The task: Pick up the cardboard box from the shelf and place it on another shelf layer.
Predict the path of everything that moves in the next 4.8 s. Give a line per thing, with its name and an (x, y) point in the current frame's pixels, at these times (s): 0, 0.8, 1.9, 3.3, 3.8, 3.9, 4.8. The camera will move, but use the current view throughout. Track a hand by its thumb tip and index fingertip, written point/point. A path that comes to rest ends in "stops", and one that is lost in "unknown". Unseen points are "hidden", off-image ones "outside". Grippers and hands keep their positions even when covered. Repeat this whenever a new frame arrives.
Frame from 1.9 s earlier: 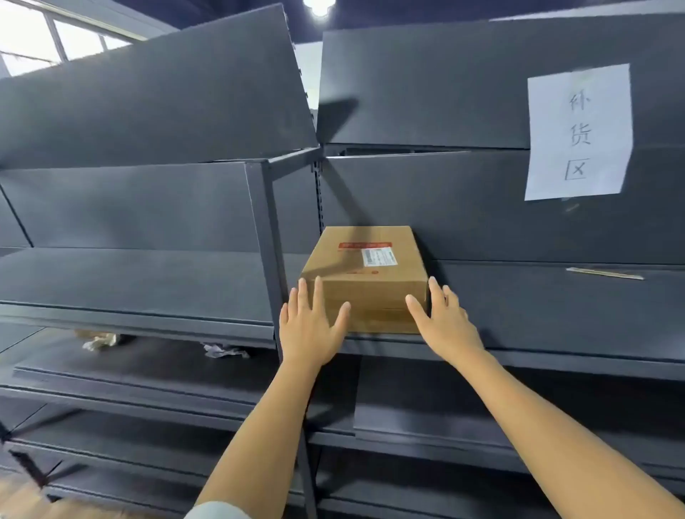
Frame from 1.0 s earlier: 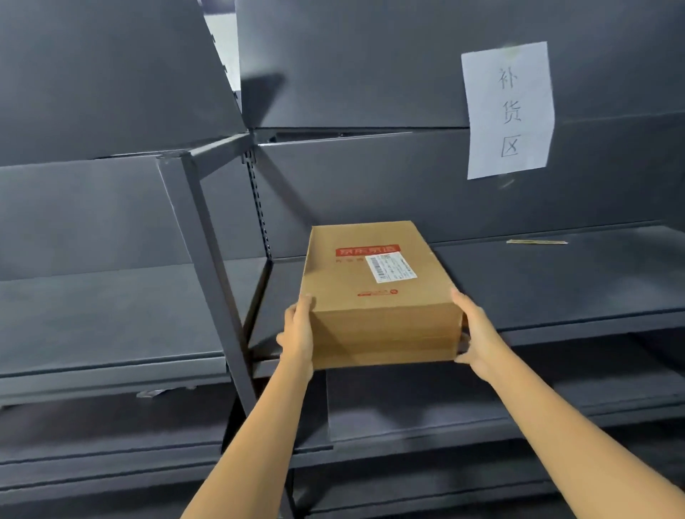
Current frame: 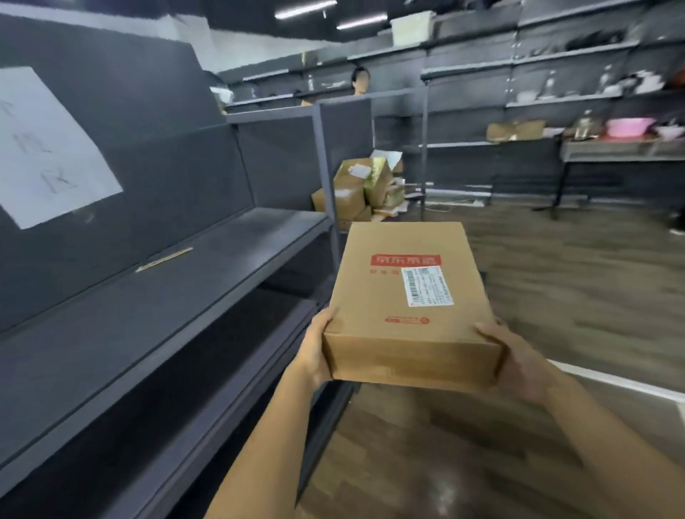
flat cardboard box with red logo: (411, 297) (507, 263) (528, 210) (437, 176) (414, 189) (408, 191) (355, 215)
left hand: (336, 306)/(349, 314) (447, 270)/(453, 280) (486, 227)/(487, 235) (423, 203)/(413, 210) (411, 218)/(401, 227) (404, 219)/(395, 230) (348, 246)/(349, 252)
right hand: (473, 328)/(464, 316) (554, 302)/(555, 296) (561, 241)/(563, 234) (454, 197)/(447, 191) (425, 202)/(413, 203) (420, 202)/(407, 204) (371, 226)/(366, 230)

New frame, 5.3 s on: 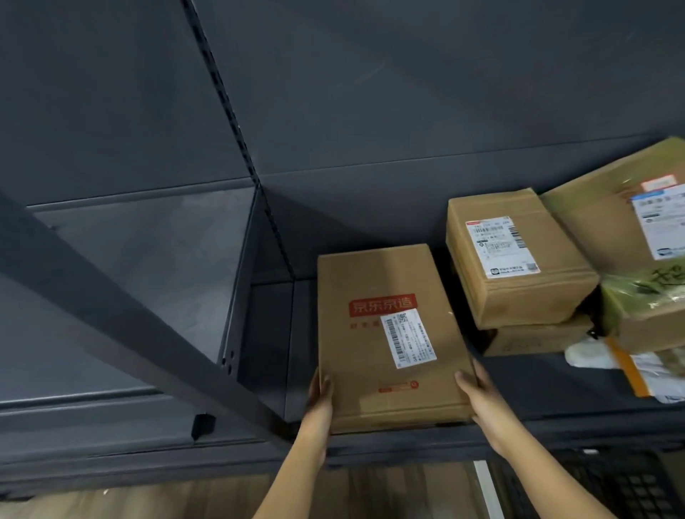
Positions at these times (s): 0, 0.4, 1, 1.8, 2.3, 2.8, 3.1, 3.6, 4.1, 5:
flat cardboard box with red logo: (391, 337) (388, 322) (389, 325) (398, 347) stops
small plain cardboard box with white label: (517, 257) (517, 257) (517, 257) (506, 258) (499, 233) (463, 212) (476, 206) (465, 211) (432, 218) (346, 293)
left hand: (328, 372)/(326, 365) (328, 357)/(323, 350) (326, 357)/(308, 358) (491, 271)/(468, 265) (447, 285)/(446, 266) (400, 292)/(422, 271) (417, 281)/(405, 242) (484, 326)/(441, 240) (393, 304)/(357, 240) (313, 312)/(317, 307)
right hand: (455, 368)/(462, 348) (451, 352)/(459, 331) (457, 350)/(475, 340) (560, 277)/(592, 276) (561, 279)/(573, 287) (478, 338)/(523, 251) (539, 326)/(588, 245) (508, 312)/(494, 283) (531, 316)/(495, 255) (382, 310)/(374, 304)

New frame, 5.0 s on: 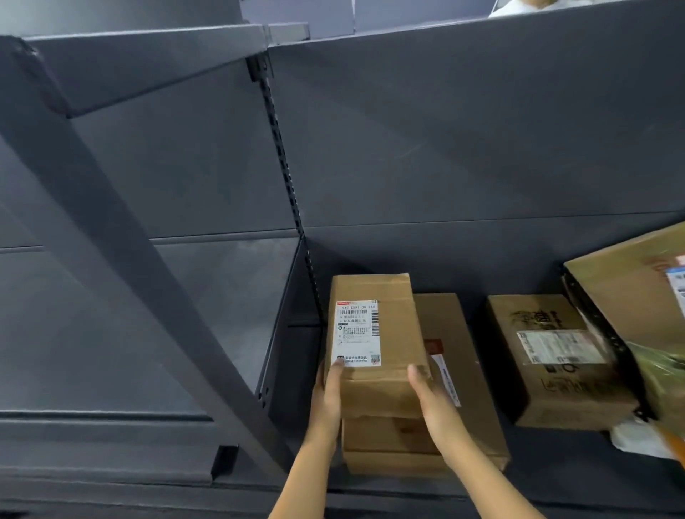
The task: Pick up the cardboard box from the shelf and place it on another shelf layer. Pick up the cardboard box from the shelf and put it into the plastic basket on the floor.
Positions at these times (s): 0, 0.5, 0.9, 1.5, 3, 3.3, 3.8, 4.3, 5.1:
small plain cardboard box with white label: (375, 342) (381, 313) (381, 314) (382, 324) stops
BoBo cardboard box with black print: (557, 360) (557, 360) (557, 360) (557, 360) (569, 372) (585, 391) (589, 376) (589, 347) (548, 330)
left hand: (343, 358)/(346, 354) (352, 322)/(357, 319) (350, 323)/(352, 322) (483, 383)/(436, 341) (579, 422)/(531, 395) (579, 431)/(534, 397) (571, 421)/(542, 410) (549, 388)/(513, 358) (378, 283)/(425, 301)
right hand: (410, 363)/(402, 356) (414, 326)/(413, 318) (412, 328)/(410, 325) (547, 402)/(582, 398) (590, 395)/(624, 415) (601, 397)/(660, 405) (636, 402)/outside (657, 403)/outside outside

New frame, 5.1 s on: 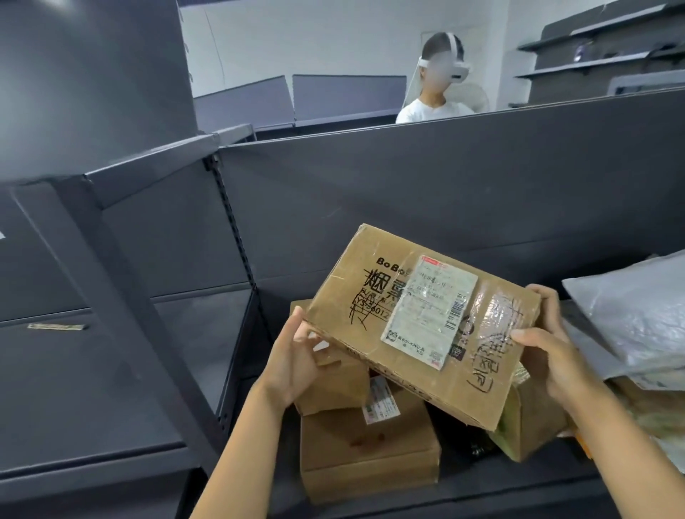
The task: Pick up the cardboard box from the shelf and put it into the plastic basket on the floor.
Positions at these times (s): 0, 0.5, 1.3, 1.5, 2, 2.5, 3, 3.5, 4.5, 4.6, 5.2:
BoBo cardboard box with black print: (423, 324) (398, 324) (382, 319) (382, 317) (379, 306) (361, 316) (412, 314) outside outside outside outside
left hand: (304, 306)/(343, 317) (298, 327)/(325, 325) (291, 318)/(325, 322) (294, 320)/(322, 322) (311, 358)/(288, 300) (289, 373)/(290, 330) (335, 353)/(326, 313) (684, 512)/(605, 422) outside outside outside
right hand: (513, 335)/(521, 298) (482, 293)/(482, 254) (453, 286)/(443, 284) (454, 292)/(441, 292) (466, 320)/(455, 294) (450, 335)/(450, 294) (506, 338)/(503, 303) outside outside outside outside

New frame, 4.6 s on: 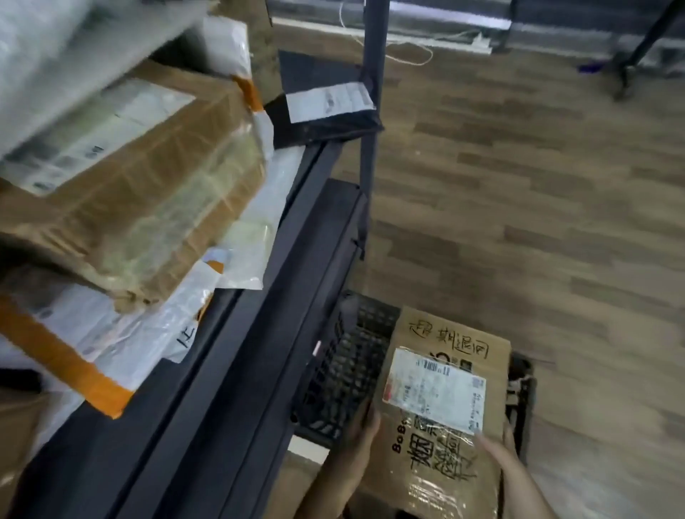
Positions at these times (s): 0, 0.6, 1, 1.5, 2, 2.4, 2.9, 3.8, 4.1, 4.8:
BoBo cardboard box with black print: (441, 415) (361, 374) (362, 377) (358, 385) (354, 394) stops
cardboard box with yellow tape: (16, 439) (16, 439) (16, 439) (16, 439) (16, 439) (16, 439) (16, 439) (51, 324) (55, 324) (77, 252)
left hand: (372, 401)/(366, 385) (331, 367)/(325, 358) (335, 362)/(328, 362) (330, 368)/(324, 373) (363, 332)/(351, 341) (299, 314)/(278, 375) unknown
right hand: (445, 427)/(469, 401) (381, 373)/(384, 362) (375, 380)/(382, 372) (376, 383)/(374, 383) (382, 336)/(385, 331) (335, 288)/(346, 275) unknown

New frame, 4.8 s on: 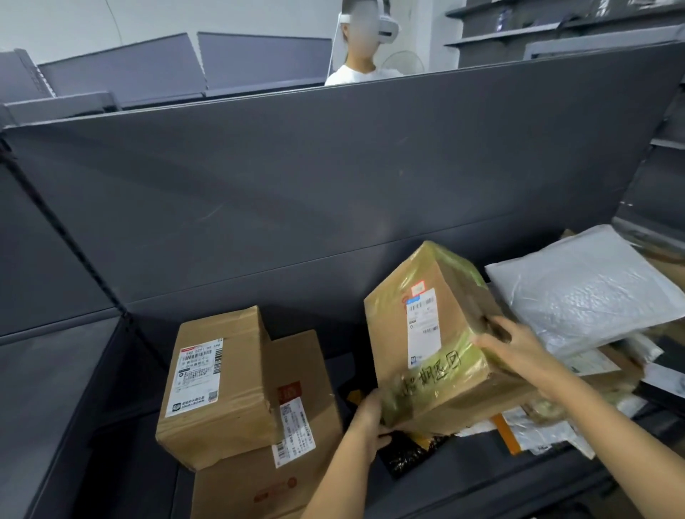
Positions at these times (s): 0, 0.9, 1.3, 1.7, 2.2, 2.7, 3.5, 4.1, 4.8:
cardboard box with yellow tape: (444, 340) (432, 288) (408, 283) (419, 325) (414, 293) (527, 306) outside outside outside
left hand: (387, 387)/(393, 395) (365, 338)/(353, 291) (339, 323)/(356, 322) (360, 303)/(379, 311) (354, 349)/(349, 307) (443, 350)/(439, 306) outside outside outside
right hand: (466, 339)/(481, 314) (486, 328)/(470, 316) (475, 281)/(460, 266) (479, 300)/(455, 319) (485, 314)/(475, 281) (631, 359)/(631, 322) outside outside outside

